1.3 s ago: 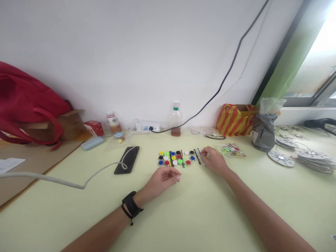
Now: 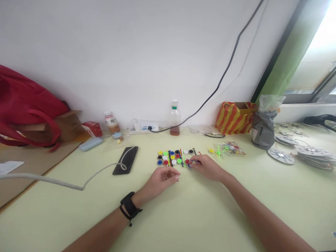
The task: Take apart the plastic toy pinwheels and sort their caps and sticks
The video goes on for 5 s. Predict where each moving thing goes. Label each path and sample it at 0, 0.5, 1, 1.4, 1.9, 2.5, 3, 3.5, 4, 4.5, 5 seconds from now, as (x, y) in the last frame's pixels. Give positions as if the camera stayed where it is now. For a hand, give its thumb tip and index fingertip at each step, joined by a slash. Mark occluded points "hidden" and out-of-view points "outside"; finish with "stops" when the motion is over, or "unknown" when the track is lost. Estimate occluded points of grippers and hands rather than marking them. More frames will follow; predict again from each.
blue round plastic cap: (190, 166) (182, 168) (172, 167) (172, 166) (171, 167) (171, 165) (171, 164) (174, 167) (176, 166) stops
blue plastic stick: (197, 163) (192, 167) (184, 162) (181, 167) (172, 170) (171, 170) (172, 170) (173, 172) (177, 172) stops
left hand: (180, 178)/(180, 177) (178, 173)/(180, 167) (176, 173)/(175, 167) (170, 163)/(175, 166) (175, 172)/(175, 166) (175, 171)/(175, 167) (175, 171)/(174, 166) (176, 175)/(174, 171) (176, 173)/(177, 171) (175, 171)/(175, 166) (176, 172)/(176, 167)
right hand: (192, 165)/(191, 167) (184, 168)/(182, 168) (186, 161)/(181, 161) (185, 161)/(185, 164) (178, 170)/(179, 172) (177, 170)/(175, 173) (178, 170)/(176, 171) (180, 169)/(179, 167) (182, 165)/(181, 162) (184, 167)/(181, 157) (179, 168)/(179, 169)

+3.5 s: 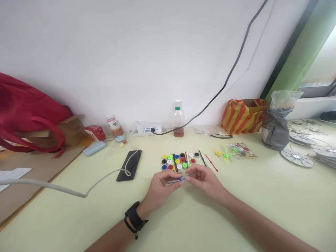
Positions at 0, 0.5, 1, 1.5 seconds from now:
right hand: (187, 178)/(186, 175) (189, 174)/(187, 169) (192, 175)/(188, 164) (186, 177)/(185, 177)

